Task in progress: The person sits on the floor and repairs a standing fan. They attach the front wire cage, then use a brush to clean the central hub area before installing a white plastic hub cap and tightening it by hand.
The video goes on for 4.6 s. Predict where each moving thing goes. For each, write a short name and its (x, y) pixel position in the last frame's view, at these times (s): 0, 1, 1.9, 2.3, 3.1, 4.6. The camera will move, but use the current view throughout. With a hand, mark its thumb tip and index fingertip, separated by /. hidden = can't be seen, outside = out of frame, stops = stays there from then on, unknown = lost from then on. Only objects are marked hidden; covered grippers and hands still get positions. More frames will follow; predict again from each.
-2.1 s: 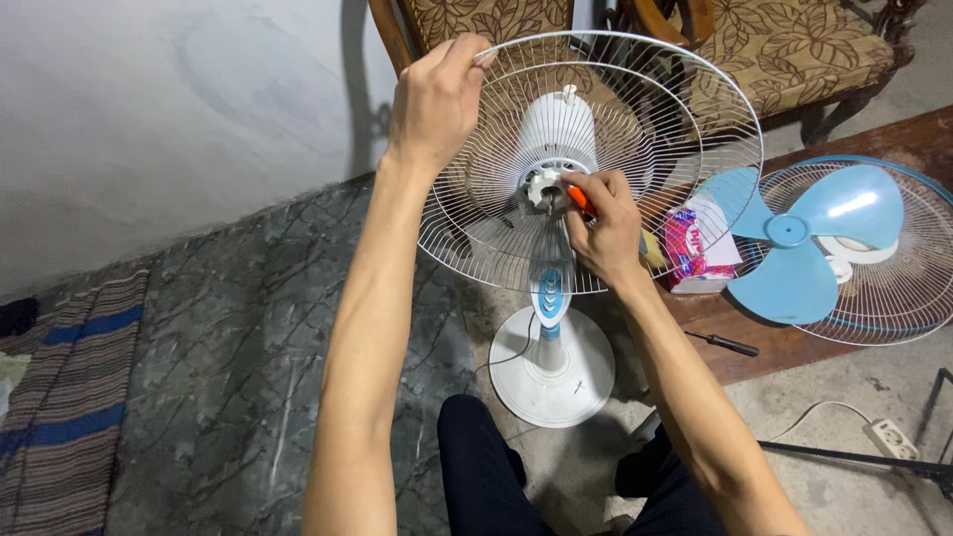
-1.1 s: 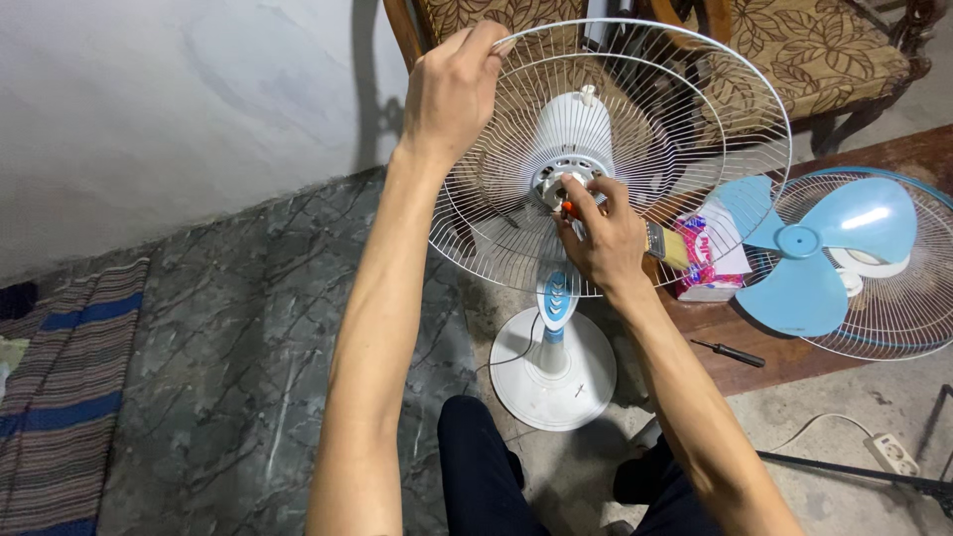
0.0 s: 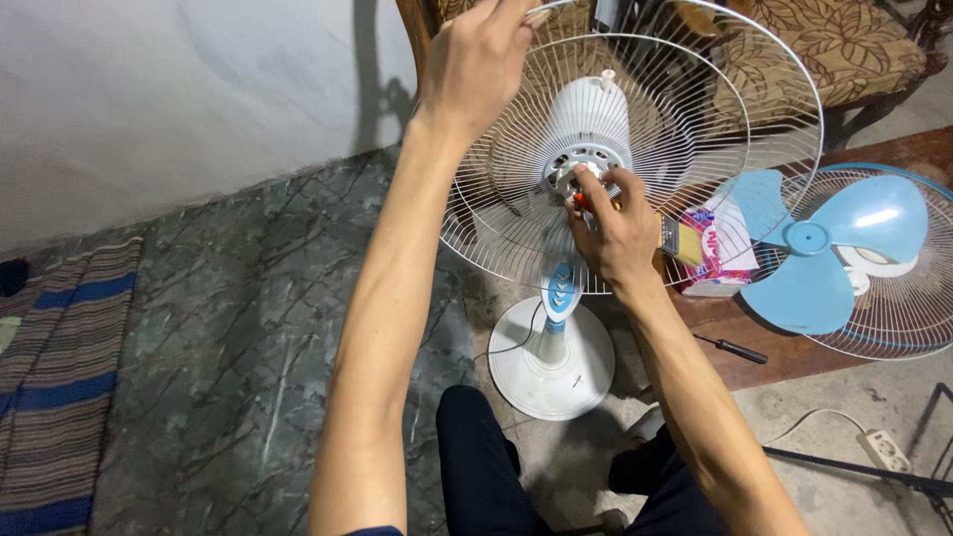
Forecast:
left hand: (524, 24)/outside (494, 37)/(496, 28) (503, 29)/(508, 9) (507, 30)/(511, 11) (512, 30)/(514, 16) (506, 27)/(513, 8)
right hand: (571, 207)/(579, 169) (573, 207)/(578, 168) (581, 211)/(588, 166) (580, 208)/(591, 164) (594, 192)/(617, 180) (565, 210)/(602, 164)

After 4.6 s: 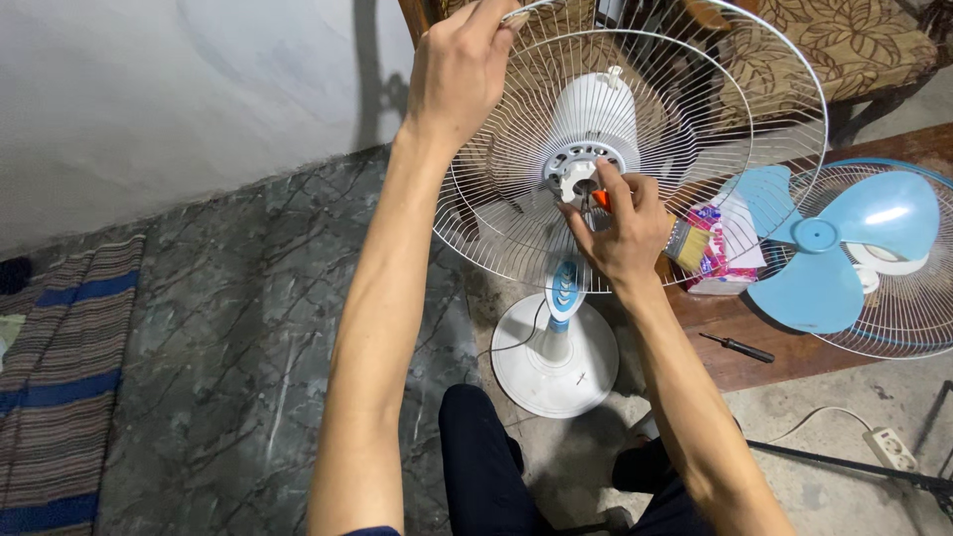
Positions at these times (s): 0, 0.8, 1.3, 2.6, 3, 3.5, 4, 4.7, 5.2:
paintbrush with orange-tipped handle: (655, 226) (657, 235) (653, 232) (649, 236) (655, 239) (653, 247) (657, 264) (794, 310) (747, 315)
left hand: (506, 24)/(514, 5) (508, 27)/(510, 15) (508, 27)/(510, 17) (517, 30)/(519, 14) (520, 32)/(522, 20) (524, 35)/(526, 21) (521, 39)/(525, 26) (520, 34)/(523, 26) (508, 37)/(514, 26)
right hand: (567, 209)/(604, 163) (572, 205)/(614, 172) (582, 213)/(600, 168) (579, 209)/(601, 173) (568, 205)/(621, 186) (580, 215)/(619, 179) (570, 234)/(631, 200) (854, 287)/(833, 298) (779, 315)/(782, 322)

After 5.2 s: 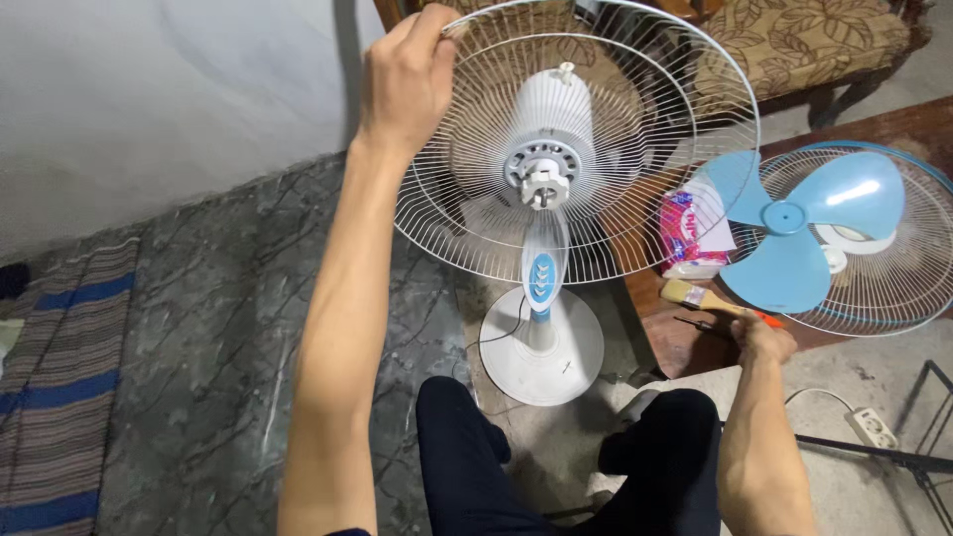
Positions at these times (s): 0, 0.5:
paintbrush with orange-tipped handle: (721, 305) (746, 330)
right hand: (752, 304)/(755, 311) (595, 236)/(596, 192)

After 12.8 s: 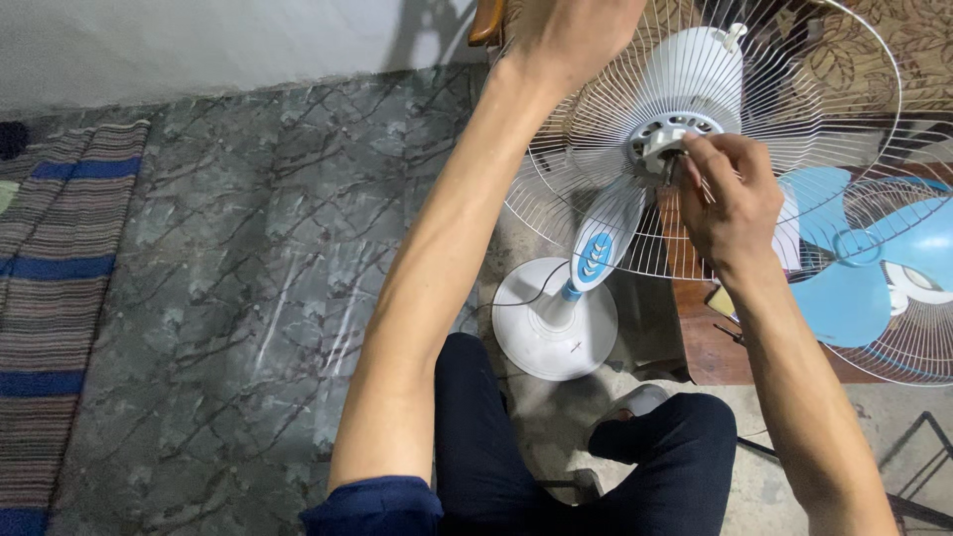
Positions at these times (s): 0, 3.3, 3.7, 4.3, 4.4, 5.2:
white wire fan cage: hidden (734, 115) (719, 118) (701, 100) (705, 101) (722, 90)
right hand: (684, 163)/(689, 143) (654, 207)/(668, 150) (654, 204)/(671, 144) (653, 186)/(679, 129) (653, 180)/(676, 126) (657, 165)/(664, 116)

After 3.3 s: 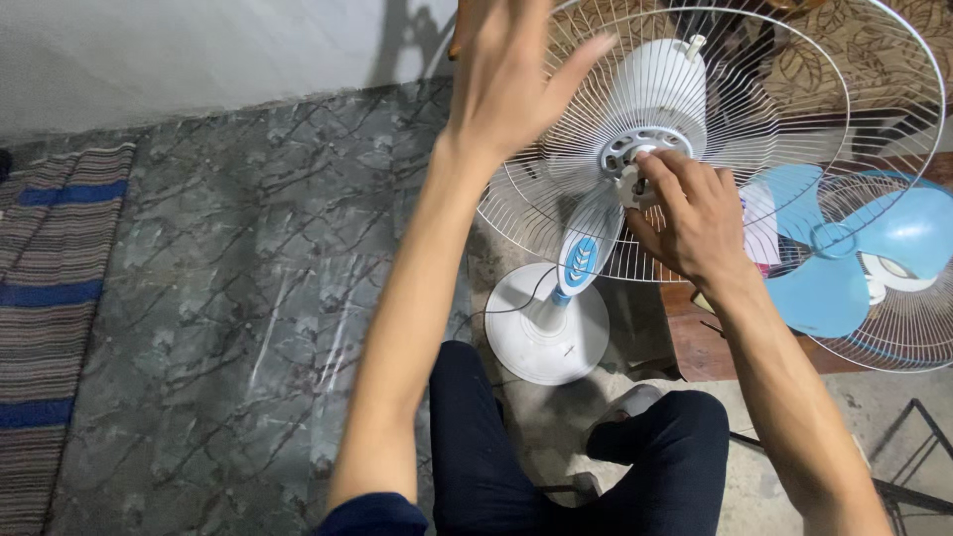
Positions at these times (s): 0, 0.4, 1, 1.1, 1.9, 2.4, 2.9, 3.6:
white wire fan cage: (703, 122) (689, 125) (678, 108) (681, 108) (696, 97) (697, 88) stops
white plastic hub cap nut: (642, 177) (641, 176) (639, 158) (636, 155) (642, 147) (640, 140) (636, 141) (633, 144)
left hand: (582, 69)/outside (543, 264)/(520, 250) (564, 234)/(573, 222) (565, 231)/(574, 221) (565, 228)/(574, 217) (566, 226)/(573, 216) (570, 230)/(577, 220) (589, 238)/(595, 227)
right hand: (633, 213)/(642, 158) (633, 210)/(644, 152) (632, 192)/(652, 138) (631, 187)/(648, 135) (635, 172)/(637, 125) (632, 167)/(638, 119) (630, 166)/(633, 121) (638, 168)/(629, 125)

